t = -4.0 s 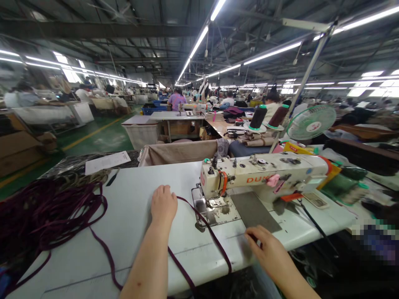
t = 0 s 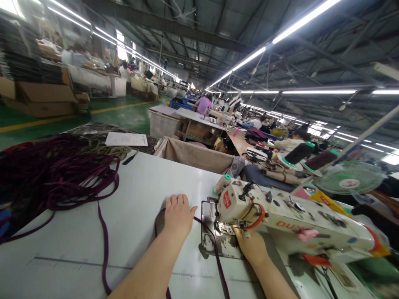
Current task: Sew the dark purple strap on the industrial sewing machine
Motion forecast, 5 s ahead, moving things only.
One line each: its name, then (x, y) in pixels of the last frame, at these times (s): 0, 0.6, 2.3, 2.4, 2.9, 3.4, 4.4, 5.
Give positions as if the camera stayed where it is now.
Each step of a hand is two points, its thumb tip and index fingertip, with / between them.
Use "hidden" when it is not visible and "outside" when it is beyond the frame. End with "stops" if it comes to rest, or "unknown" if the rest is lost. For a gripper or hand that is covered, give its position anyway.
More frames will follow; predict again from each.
dark purple strap: (198, 220) (194, 218) (183, 212) (183, 212) (183, 212) (184, 212) (188, 211) (202, 218)
metal thread snips: hidden (247, 253) (251, 258) stops
left hand: (193, 205)/(185, 196) (170, 203)/(164, 198) unknown

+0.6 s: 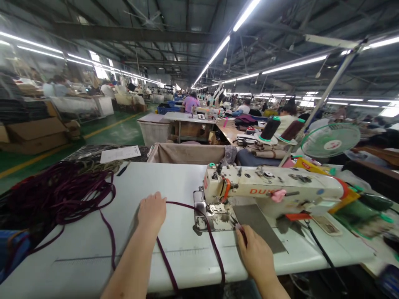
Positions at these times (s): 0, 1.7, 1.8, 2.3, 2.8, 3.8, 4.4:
dark purple strap: (184, 204) (173, 202) (173, 202) (173, 202) (174, 201) (175, 199) (183, 200)
right hand: (238, 229)/(240, 231) (241, 230)/(241, 231) (241, 230)/(241, 232) (243, 230)/(243, 229) (244, 230)/(243, 229) (246, 233)/(243, 230) (247, 234)/(244, 231)

